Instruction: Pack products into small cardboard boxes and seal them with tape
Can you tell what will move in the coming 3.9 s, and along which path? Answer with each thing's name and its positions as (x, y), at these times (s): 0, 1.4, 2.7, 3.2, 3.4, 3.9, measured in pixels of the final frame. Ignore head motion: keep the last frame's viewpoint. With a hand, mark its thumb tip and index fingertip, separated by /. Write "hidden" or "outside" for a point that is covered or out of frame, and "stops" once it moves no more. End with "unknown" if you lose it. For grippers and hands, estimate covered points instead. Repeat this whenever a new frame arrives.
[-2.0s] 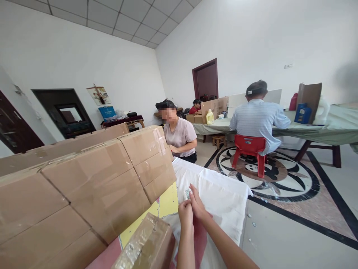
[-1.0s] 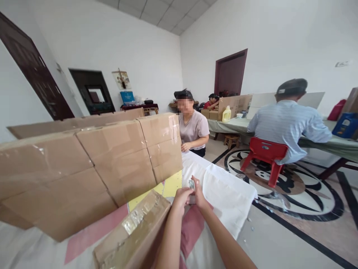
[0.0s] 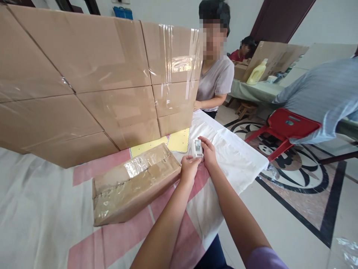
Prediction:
left hand: (202, 159)/(192, 157) (199, 167)/(193, 164) (158, 261)/outside (134, 219)/(128, 212) (137, 221)/(133, 209) (148, 220)/(157, 200)
right hand: (202, 143)/(199, 139) (200, 145)/(198, 140) (193, 213)/(191, 224) (148, 197)/(153, 202) (150, 184)/(155, 187) (152, 178)/(158, 183)

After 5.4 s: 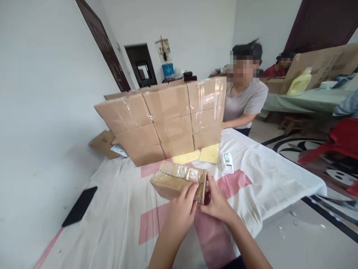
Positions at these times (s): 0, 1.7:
taped small cardboard box: (179, 182) (225, 135)
left hand: (192, 201)/(199, 184) (156, 210)/(160, 204)
right hand: (198, 204)/(209, 170) (188, 149)/(187, 145)

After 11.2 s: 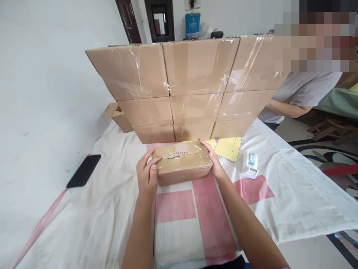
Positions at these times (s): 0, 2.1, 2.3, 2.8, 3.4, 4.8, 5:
right hand: (209, 151)/(200, 142) (267, 152)/(261, 156) (269, 153)/(264, 155) (273, 149)/(266, 152) (261, 168)/(258, 173) (256, 174)/(251, 180) (256, 174)/(252, 181)

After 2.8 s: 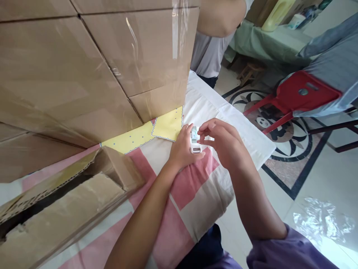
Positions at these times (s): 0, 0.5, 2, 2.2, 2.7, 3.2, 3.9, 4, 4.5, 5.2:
small white tape dispenser: (195, 139) (195, 140) (197, 145) (196, 144) (196, 144) (196, 145) (196, 145) (196, 144) (195, 147) (197, 148)
left hand: (204, 152)/(194, 124) (201, 153)/(193, 125) (199, 158)/(194, 130) (199, 158)/(194, 130) (196, 158)/(194, 131) (198, 158)/(193, 131) (196, 157)/(193, 130) (196, 158)/(194, 130) (196, 161)/(193, 130) (205, 185)/(209, 173)
right hand: (207, 126)/(201, 133) (200, 154)/(198, 161) (198, 157)/(195, 166) (198, 159)/(196, 167) (197, 155)/(194, 161) (197, 160)/(195, 169) (195, 160)/(194, 166) (194, 160)/(195, 167) (193, 166)/(196, 169) (201, 185)/(187, 177)

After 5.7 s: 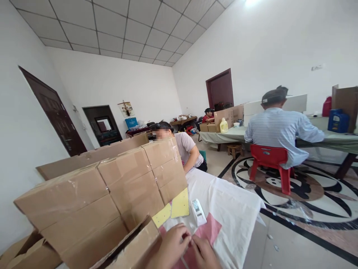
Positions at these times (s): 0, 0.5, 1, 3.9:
small cardboard box with torn flaps: (133, 248) (133, 248) (140, 255) (137, 255)
left hand: (188, 238)/(190, 243) (181, 232)/(184, 239) (141, 229)/(145, 230) (115, 244)/(114, 257)
right hand: (191, 243)/(187, 249) (183, 239)/(185, 249) (166, 217)/(163, 208) (154, 229)/(149, 233)

